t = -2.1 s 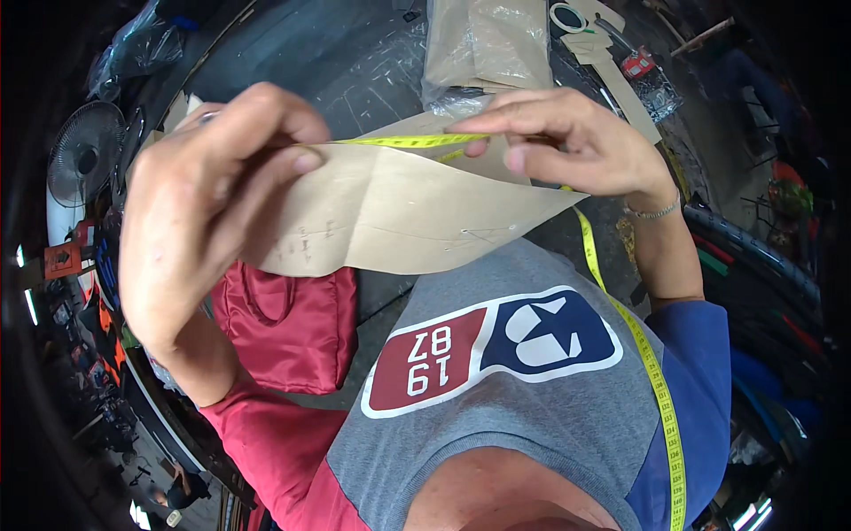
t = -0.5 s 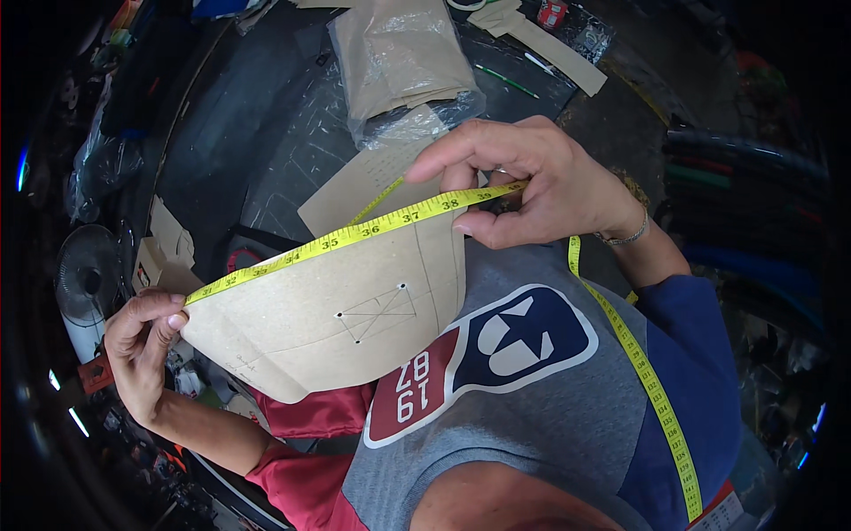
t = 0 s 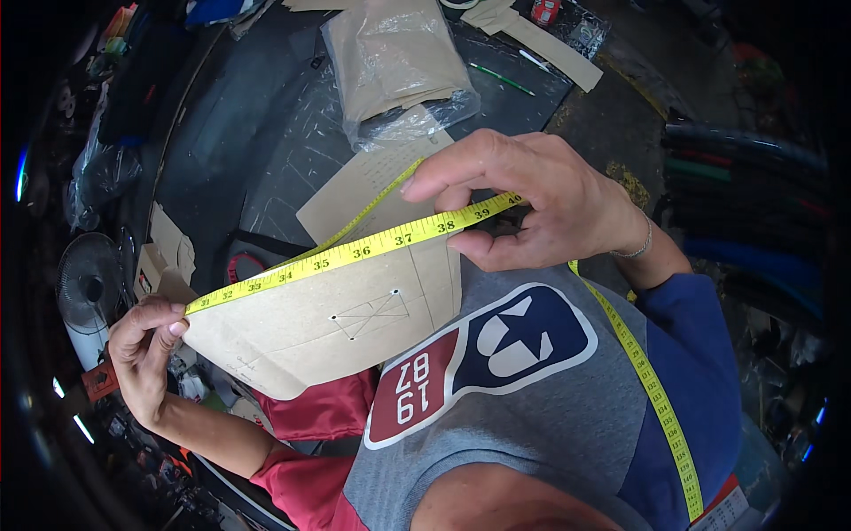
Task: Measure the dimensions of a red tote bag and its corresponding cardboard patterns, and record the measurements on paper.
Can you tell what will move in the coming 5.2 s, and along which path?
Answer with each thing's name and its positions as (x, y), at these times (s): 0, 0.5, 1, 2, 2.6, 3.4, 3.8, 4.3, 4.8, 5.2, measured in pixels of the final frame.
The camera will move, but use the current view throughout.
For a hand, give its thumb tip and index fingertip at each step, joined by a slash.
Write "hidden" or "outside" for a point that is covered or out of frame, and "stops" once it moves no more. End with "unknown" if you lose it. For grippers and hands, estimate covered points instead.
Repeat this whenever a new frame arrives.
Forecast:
folded tan cardboard pattern: (332, 312) (321, 271) (238, 82) hidden hidden hidden hidden hidden hidden hidden
yellow measuring tape: (386, 242) (445, 44) (772, 217) (555, 74) (423, 345) (549, 265) stops
green pencil: (503, 80) (503, 80) (503, 80) (503, 80) (503, 80) (503, 80) (494, 75) (520, 115) (461, 163) (461, 162)
tan paper sheet with handwritten notes: (359, 192) (359, 192) (359, 192) (359, 192) (359, 192) (359, 192) (389, 202) (396, 196) (397, 199) (393, 204)
left hand: (183, 325)/(179, 315) (202, 257)/(197, 227) (220, 128)/(217, 114) (353, 233)/(367, 220) (292, 273)/(304, 227) (375, 368)/(382, 345) (367, 238)/(331, 241) (366, 237)/(332, 234) stops
right hand: (463, 238)/(411, 198) (731, 51)/(716, 41) unknown

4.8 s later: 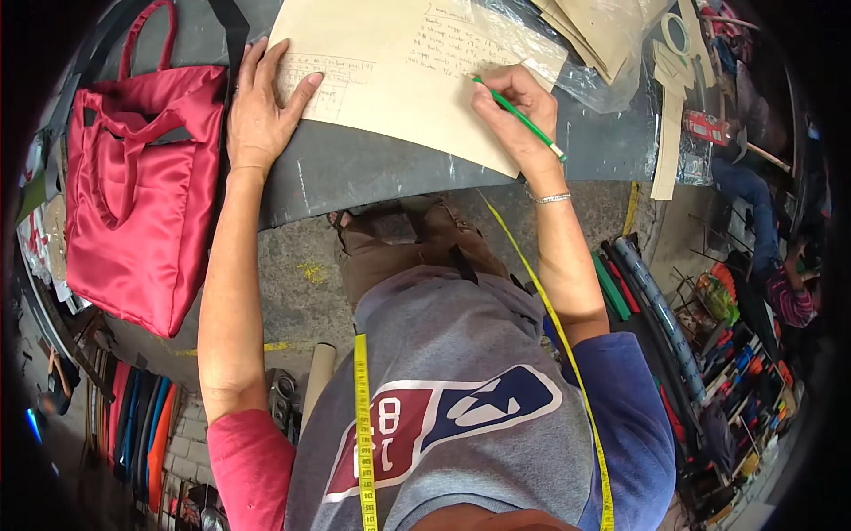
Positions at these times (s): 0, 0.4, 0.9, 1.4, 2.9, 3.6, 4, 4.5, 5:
green pencil: (519, 117) (520, 116) (521, 118) (526, 118) (532, 99) (531, 93) (530, 94) (527, 91) (544, 98)
right hand: (480, 87)/(490, 87) (482, 87)/(490, 91) (485, 89)/(495, 95) (487, 90)/(500, 98) (501, 71)/(509, 68) (499, 70)/(507, 69) (496, 69)/(505, 68) (494, 70)/(505, 67) (509, 73)/(519, 72)

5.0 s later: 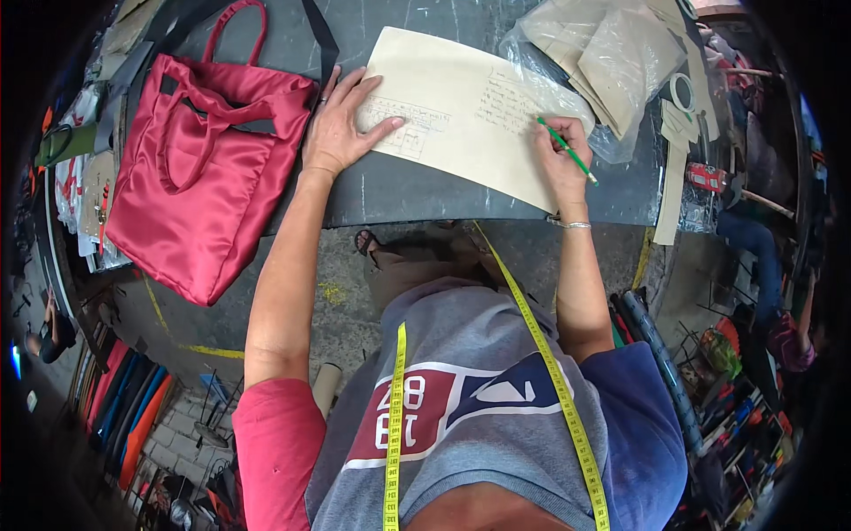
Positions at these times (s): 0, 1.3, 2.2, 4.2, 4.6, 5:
green pencil: (566, 149) (521, 152) (528, 154) (539, 163) stops
right hand: (540, 126)/(549, 125) (493, 131)/(501, 136) (498, 133)/(506, 139) (509, 140)/(521, 148) stops

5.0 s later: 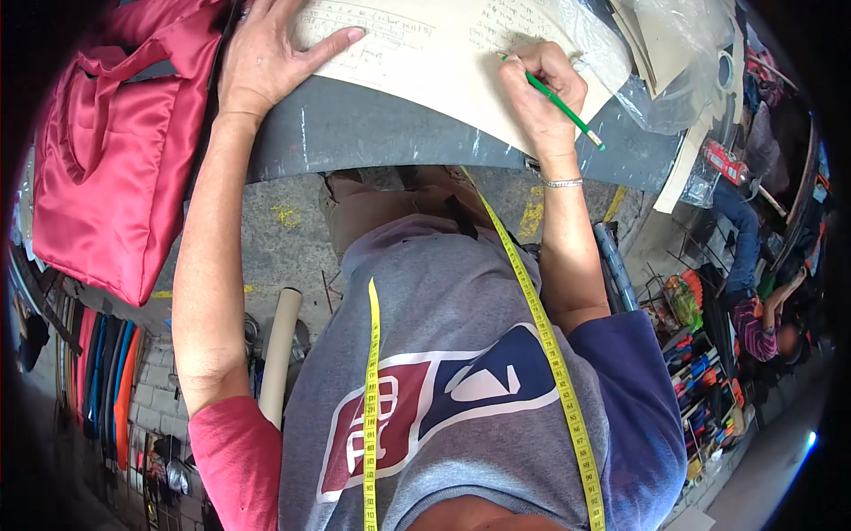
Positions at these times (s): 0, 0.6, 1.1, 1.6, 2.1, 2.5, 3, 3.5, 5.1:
green pencil: (553, 100) (556, 99) (563, 108) (558, 111) (562, 111) (564, 113) (569, 116) (570, 115) (575, 119)
right hand: (517, 61)/(528, 75) (518, 60)/(527, 72) (527, 69)/(533, 81) (526, 71)/(536, 85) (527, 72)/(536, 86) (529, 74)/(540, 87) (534, 75)/(542, 86) (534, 75)/(544, 89) (540, 79)/(548, 88)

